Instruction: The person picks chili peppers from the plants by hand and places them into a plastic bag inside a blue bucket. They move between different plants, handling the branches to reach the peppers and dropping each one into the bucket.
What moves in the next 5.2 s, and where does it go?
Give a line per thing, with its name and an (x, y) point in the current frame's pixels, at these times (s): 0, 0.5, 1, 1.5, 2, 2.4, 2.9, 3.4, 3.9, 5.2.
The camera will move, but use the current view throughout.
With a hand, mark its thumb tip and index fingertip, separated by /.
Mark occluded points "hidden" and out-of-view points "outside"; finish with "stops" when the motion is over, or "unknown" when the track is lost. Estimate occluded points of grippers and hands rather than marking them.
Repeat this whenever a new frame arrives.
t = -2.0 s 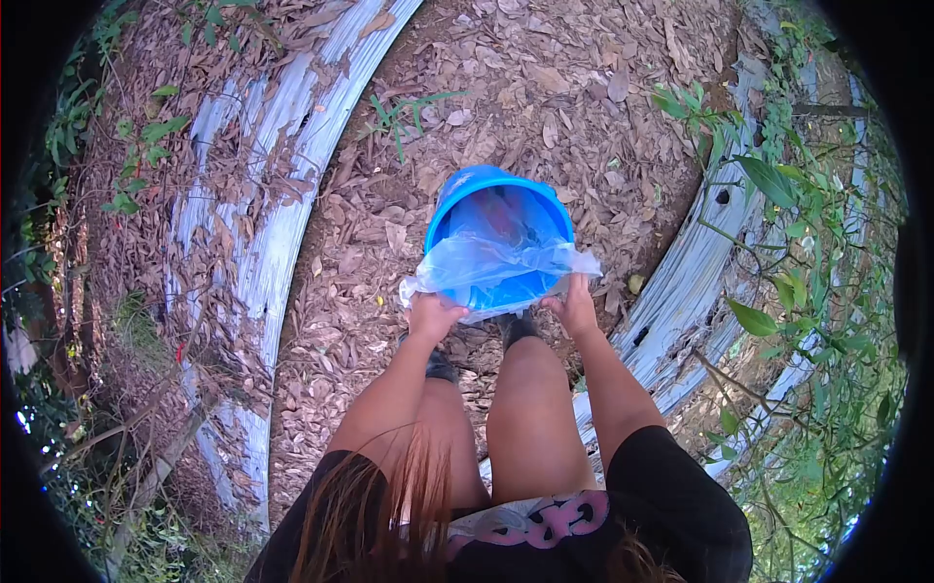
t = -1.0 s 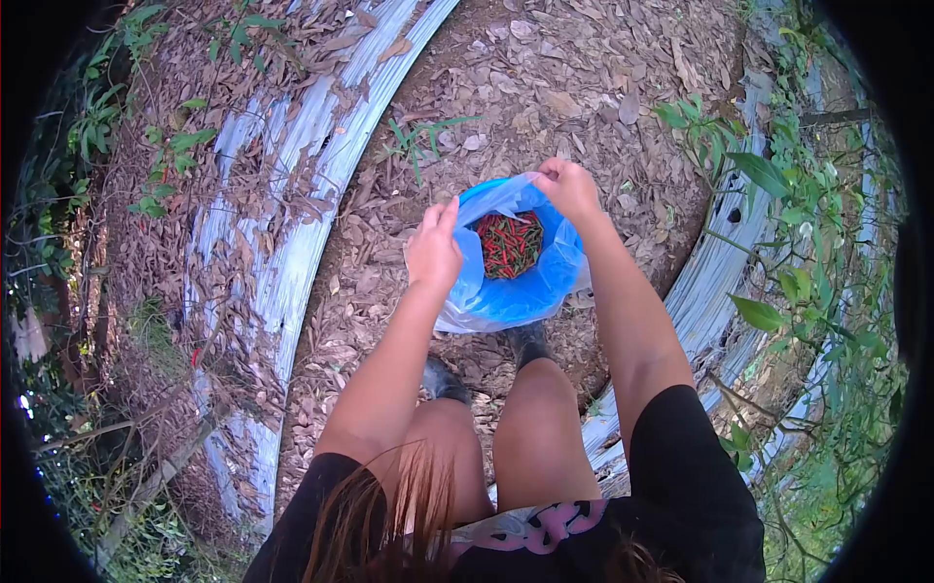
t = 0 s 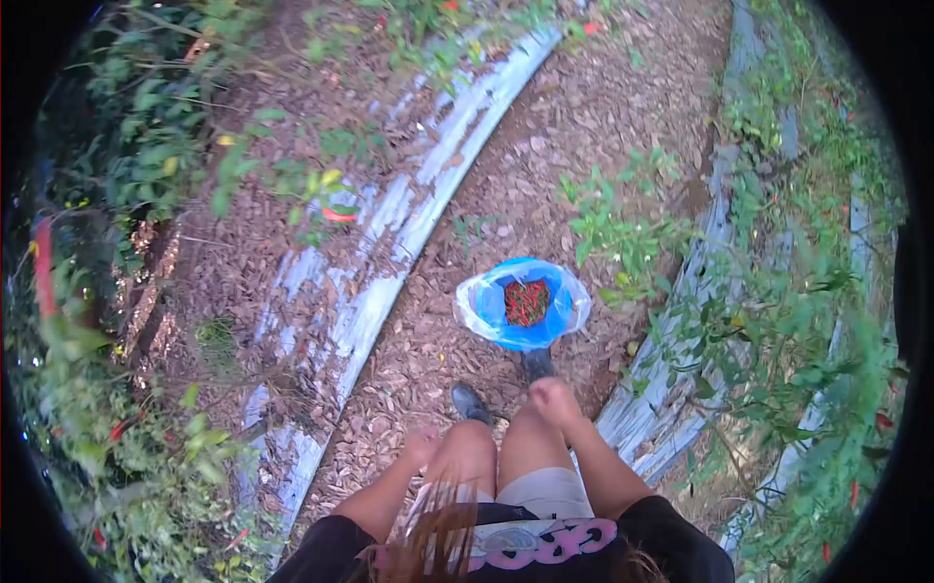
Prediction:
left hand: (437, 440)/(435, 440) (391, 526)/(389, 515) (281, 563)/(267, 537) (181, 555)/(172, 511) unknown
right hand: (537, 393)/(534, 390) (365, 337)/(354, 319) (98, 445)/(76, 427) (214, 552)/(192, 526) (181, 509)/(158, 494) unknown

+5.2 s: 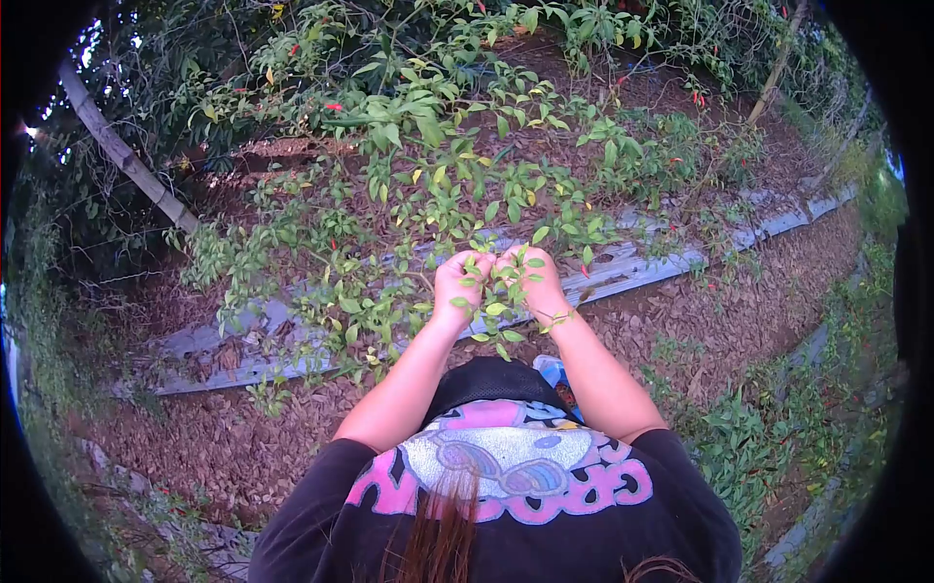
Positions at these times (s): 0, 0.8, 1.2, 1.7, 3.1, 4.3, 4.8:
handful of red chili peppers: hidden (496, 240) (476, 270) (478, 265) (598, 289) (580, 276) (594, 283)
left hand: (489, 256)/(491, 262) (491, 323)/(488, 322) (484, 334)/(477, 336) (482, 334)/(476, 335) (453, 394)/(474, 358) (495, 416)/(494, 396) (531, 363)/(530, 354)
right hand: (499, 266)/(503, 271) (465, 217)/(475, 230) (442, 263)/(451, 272) (459, 252)/(457, 253) (600, 267)/(594, 264) (579, 256)/(580, 259) (574, 260)/(575, 262)

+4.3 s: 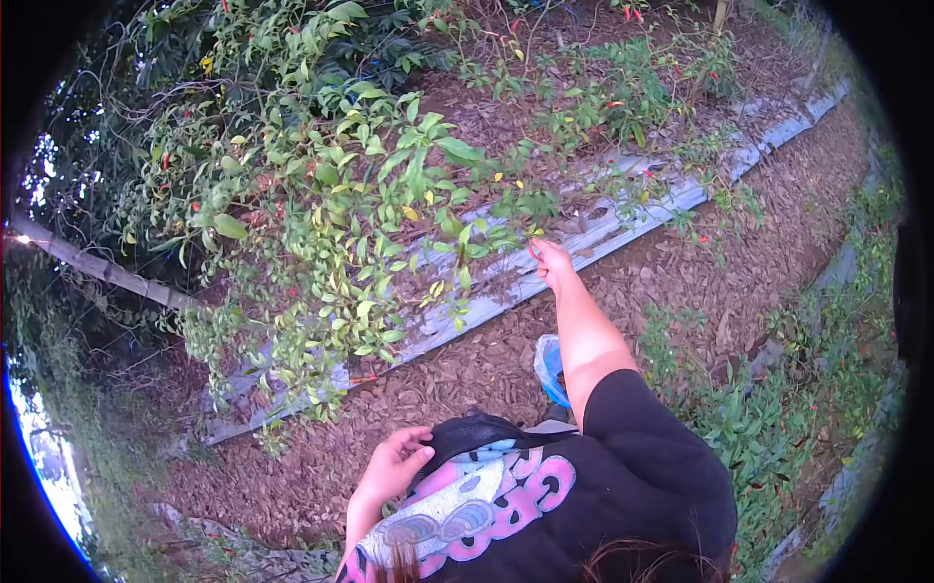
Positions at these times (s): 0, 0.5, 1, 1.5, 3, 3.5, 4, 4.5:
handful of red chili peppers: (540, 261) (548, 272) (560, 289) (610, 298) (347, 384) (364, 378) (379, 372) (394, 367)
left hand: (429, 453)/(430, 431) (463, 393)/(465, 380) (541, 260)/(549, 265) (532, 252)/(536, 261) (332, 404)/(335, 400) (302, 400)/(308, 395) (266, 379)/(268, 374) (276, 353)/(274, 348)
right hand: (533, 239)/(537, 242) (523, 248)/(526, 251) (557, 274)/(553, 281) (605, 276)/(600, 287) (357, 384)/(353, 372) (339, 387)/(339, 377) (376, 372)/(376, 366) (383, 363)/(378, 359)

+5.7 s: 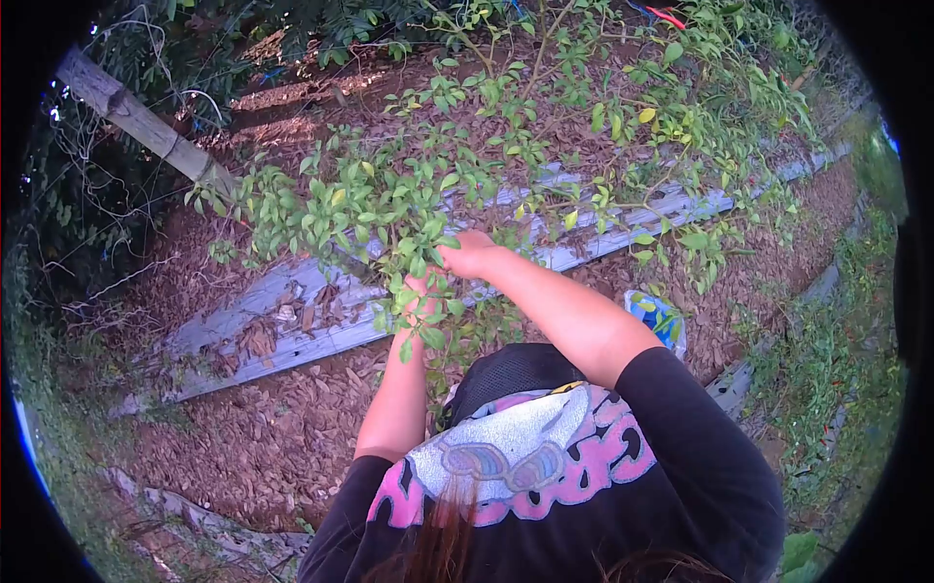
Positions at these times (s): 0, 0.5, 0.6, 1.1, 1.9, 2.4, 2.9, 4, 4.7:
handful of red chili peppers: hidden (505, 225) (505, 232) (518, 229) hidden hidden (646, 258) (702, 140) (757, 170)
left hand: (444, 279)/(442, 278) (450, 240)/(439, 227) (468, 216)/(459, 203) (491, 216)/(494, 211) (494, 218)/(489, 217) (490, 223)/(490, 216) (563, 149)/(559, 134) (688, 99)/(687, 98) (689, 139)/(686, 137)
right hand: (448, 264)/(452, 261) (498, 206)/(495, 209) (502, 210)/(495, 212) (511, 201)/(511, 217) (503, 217)/(508, 218) (476, 220)/(478, 219) (633, 218)/(624, 223) (708, 124)/(710, 131) (762, 153)/(755, 154)

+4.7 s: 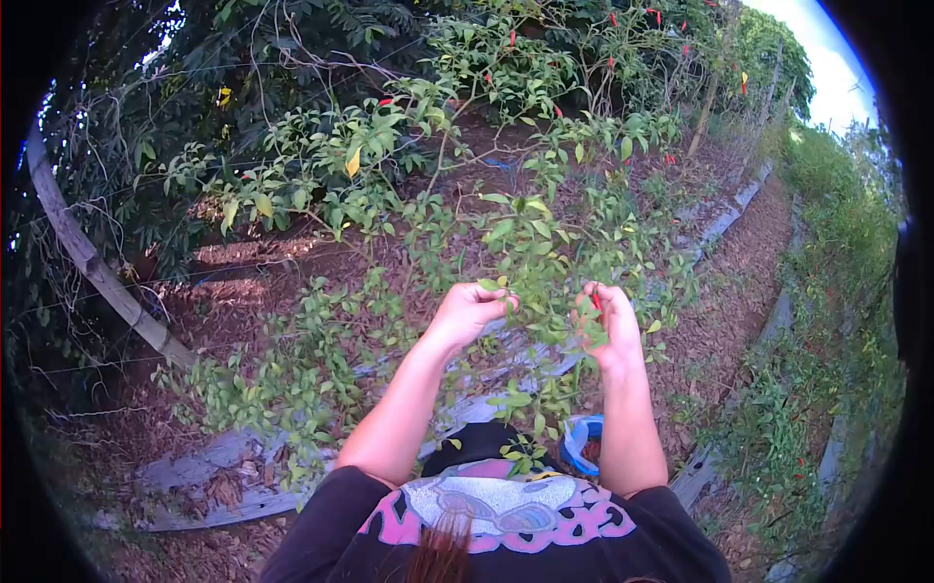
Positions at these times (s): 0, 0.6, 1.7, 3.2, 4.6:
handful of red chili peppers: (597, 303) (556, 214) (588, 293) (617, 353) (253, 227)
left hand: (514, 307)/(515, 303) (521, 334)/(517, 328) (511, 337)/(515, 333) (226, 190)/(232, 184) (225, 251)/(228, 246)
right hand: (600, 284)/(592, 288) (527, 216)/(535, 217) (581, 289)/(581, 287) (612, 322)/(607, 325) (247, 240)/(244, 235)

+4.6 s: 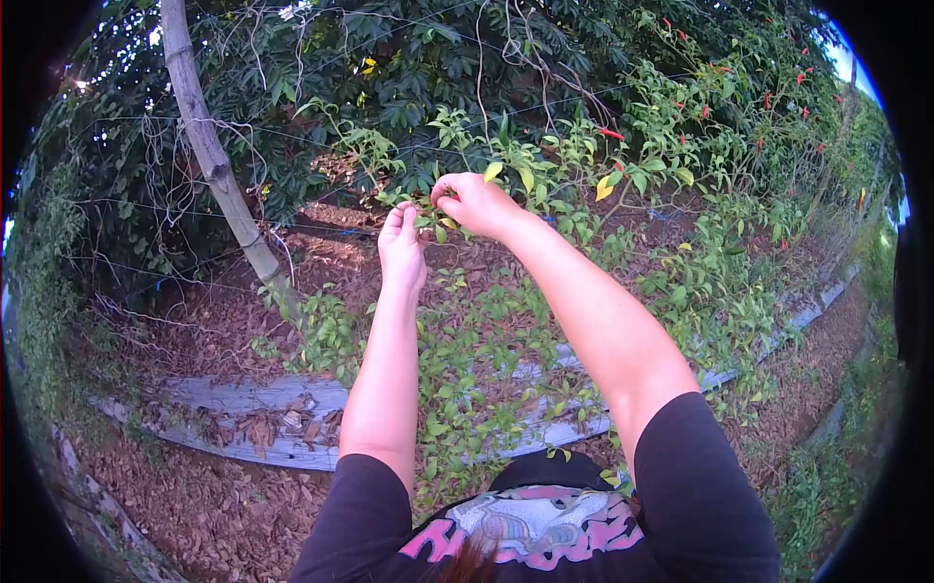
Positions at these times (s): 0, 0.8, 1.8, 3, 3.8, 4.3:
handful of red chili peppers: (451, 195) (441, 207) (576, 175) (615, 161) (622, 238) (653, 230)
left hand: (409, 208)/(412, 205) (413, 207)/(414, 201) (409, 204)/(408, 199) (411, 209)/(407, 201) (602, 219)/(603, 207) (608, 227)/(615, 219)
right hand: (443, 206)/(437, 200) (437, 211)/(439, 205) (552, 145)/(536, 139) (603, 141)/(603, 145) (617, 212)/(610, 212) (640, 224)/(632, 218)

